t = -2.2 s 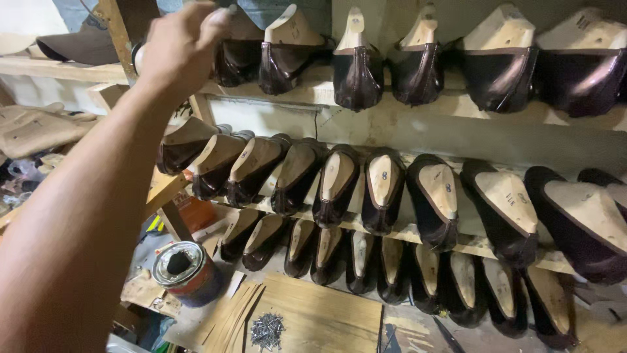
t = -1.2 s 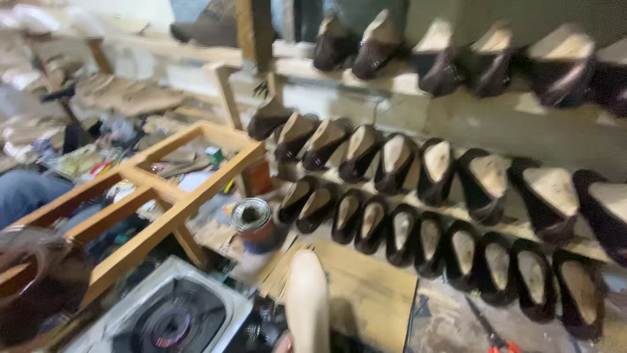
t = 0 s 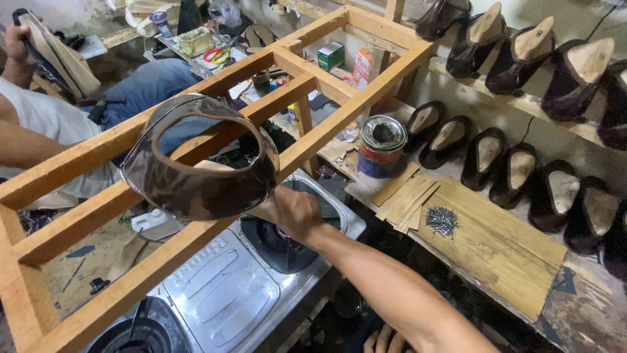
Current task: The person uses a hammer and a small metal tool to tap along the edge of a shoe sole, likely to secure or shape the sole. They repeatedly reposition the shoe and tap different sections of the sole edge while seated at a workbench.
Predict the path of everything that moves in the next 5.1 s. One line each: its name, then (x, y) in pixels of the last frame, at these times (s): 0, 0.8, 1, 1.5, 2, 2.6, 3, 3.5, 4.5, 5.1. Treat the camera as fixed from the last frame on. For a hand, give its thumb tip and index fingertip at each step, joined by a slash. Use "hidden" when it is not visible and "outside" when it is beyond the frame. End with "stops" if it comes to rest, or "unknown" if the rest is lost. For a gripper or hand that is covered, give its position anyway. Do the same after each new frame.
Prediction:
beige shoe last with insole: (257, 204) (312, 224) (322, 245) outside outside outside outside outside outside outside
glossy brown shoe upper: (201, 162) (201, 162) (201, 162) (201, 162) (195, 134) (296, 245) (376, 325) outside outside outside
left hand: (429, 329)/(421, 329) (442, 340)/(436, 339) (439, 346)/(432, 334) (339, 323)/(339, 303) (270, 178)/(233, 148) (333, 308)/(332, 301) outside outside/(370, 350) outside outside
right hand: (264, 198)/(268, 194) (334, 220)/(335, 219) (343, 234)/(349, 233) outside unknown

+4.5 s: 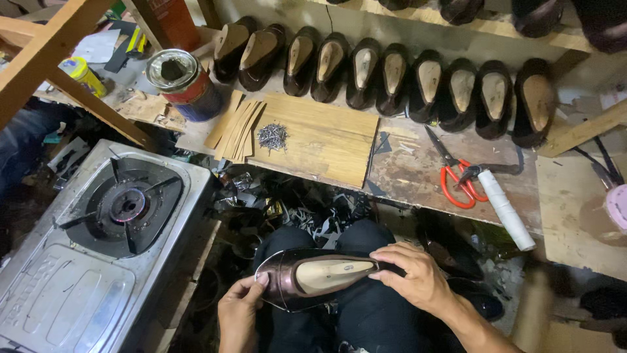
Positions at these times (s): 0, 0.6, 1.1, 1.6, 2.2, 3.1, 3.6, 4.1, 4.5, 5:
beige shoe last with insole: (331, 274) (327, 271) (325, 269) (324, 279) (336, 292) (348, 248) (319, 315) (300, 301) (282, 275) (314, 305)
glossy brown shoe upper: (309, 277) (307, 277) (309, 278) (312, 280) (321, 286) (334, 269) (309, 298) (291, 310) (277, 288) (321, 285)
lasting pliers with white-wrapped handles: hidden (360, 351) (360, 351) (360, 351) (360, 351) (360, 351) (360, 351) (360, 351) (369, 352) (423, 318)
left hand: (265, 278)/(265, 278) (263, 276)/(263, 279) (258, 272)/(259, 278) (253, 279)/(256, 282) (262, 288)/(263, 290) (292, 289)/(296, 293) (312, 289)/(315, 264) (277, 256)/(283, 246) (239, 239)/(248, 237) (296, 270)/(291, 252)
right hand: (375, 278)/(375, 258) (374, 274)/(375, 257) (373, 274)/(373, 256) (371, 288)/(369, 264) (384, 289)/(384, 273) (323, 297)/(319, 281) (325, 293)/(322, 269) (316, 283)/(318, 258) outside/(380, 340) (415, 332)/(423, 315)

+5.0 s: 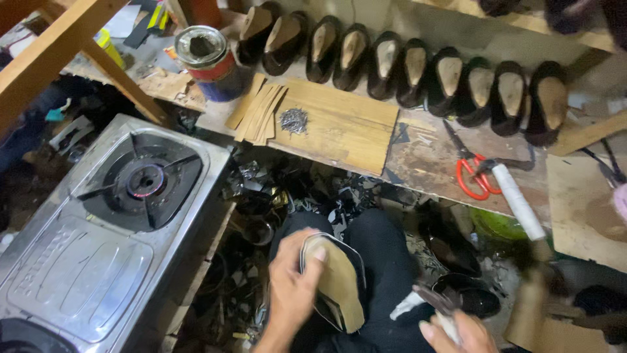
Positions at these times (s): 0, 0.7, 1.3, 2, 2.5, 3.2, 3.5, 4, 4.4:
beige shoe last with insole: (338, 284) (382, 324) (367, 315) (389, 309) (383, 288) (356, 302) (354, 302) (347, 294) (355, 296)
glossy brown shoe upper: (338, 270) (392, 313) (419, 331) (400, 296) (391, 282) (427, 324) (429, 324) (413, 301) (389, 273)
lasting pliers with white-wrapped handles: (431, 306) (440, 343) outside (437, 312) (437, 317) outside outside (448, 324) (416, 296)
left hand: (318, 252)/(312, 236) (397, 326)/(389, 296) (416, 350)/(414, 316) (400, 309)/(399, 278) (391, 290)/(389, 265) (421, 339)/(423, 306) (422, 342)/(426, 308) (409, 317)/(413, 285) (382, 287)/(387, 257)
right hand: (422, 320)/(429, 304) (445, 351)/outside outside (425, 320)/(440, 325) (432, 321)/(430, 324) outside outside (435, 331)/(445, 340) (406, 302)/(410, 302)

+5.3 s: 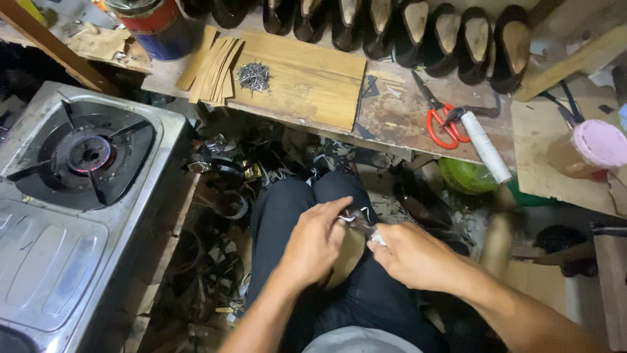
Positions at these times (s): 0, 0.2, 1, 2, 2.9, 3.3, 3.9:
beige shoe last with insole: (348, 255) (336, 251) (331, 254) (333, 233) (337, 230) (335, 229) (335, 250)
glossy brown shoe upper: (353, 224) (324, 249) (342, 237) (344, 223) (347, 222) (346, 221) (329, 217)
lasting pliers with white-wrapped handles: (370, 232) (358, 232) (357, 283) hidden hidden hidden hidden
small metal nail: hidden hidden hidden hidden hidden (276, 60) (331, 213)
left hand: (337, 225)/(345, 202) (332, 212)/(339, 204) (318, 220)/(320, 206) (315, 219)/(319, 205) (320, 218)/(323, 206) (318, 217)/(321, 201) (322, 218)/(326, 200)
right hand: (373, 248)/(378, 248) (359, 248)/(370, 248) (357, 294)/(363, 282) (269, 74)/(269, 69) (267, 69)/(267, 64) (272, 56)/(274, 59) (344, 218)/(339, 217)

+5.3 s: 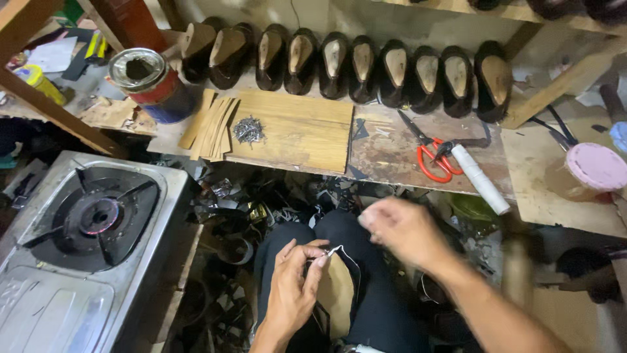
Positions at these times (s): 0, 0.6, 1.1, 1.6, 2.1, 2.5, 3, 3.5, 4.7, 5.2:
beige shoe last with insole: (336, 292) (334, 289) (333, 295) (332, 292) (326, 290) (325, 289) (328, 290) (322, 281) (309, 280) (320, 295)
glossy brown shoe upper: (351, 284) (349, 278) (325, 304) (347, 286) (342, 277) (311, 291) (315, 295) (340, 270) (315, 267) (331, 282)
hammer with white-wrapped handle: (476, 175) (436, 247) (372, 287) (395, 302) (423, 258) (367, 287) (370, 285) (475, 175) (488, 193) (488, 193)
left hand: (322, 259)/(321, 257) (320, 256)/(321, 255) (318, 257)/(319, 255) (316, 256)/(317, 254) (311, 262)/(307, 239) (308, 270)/(308, 237) (311, 269)/(310, 237) (307, 262)/(296, 234) (246, 257)/(241, 223) unknown
right hand: (375, 215)/(377, 215) (423, 255)/(428, 227) (384, 308)/(386, 286) (378, 312)/(383, 293) (420, 283)/(429, 258) (375, 310)/(376, 289) (384, 308)/(386, 283) (478, 197)/(481, 168) (365, 334)/(373, 273) (370, 317)/(364, 281)

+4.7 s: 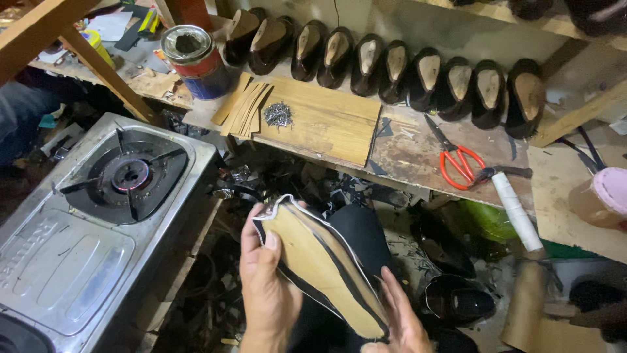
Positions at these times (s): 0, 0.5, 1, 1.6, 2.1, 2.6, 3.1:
beige shoe last with insole: (321, 269) (327, 288) (358, 273) (345, 299) (354, 299) (350, 296) (353, 292)
glossy brown shoe upper: (328, 257) (339, 278) (374, 287) (350, 273) (357, 282) (354, 280) (363, 273)
right hand: (368, 333)/(382, 276) (375, 317)/(372, 282) (416, 318)/(408, 252) (363, 301)/(354, 245) (354, 316)/(348, 265) (348, 303)/(344, 265) (358, 293)/(354, 251)

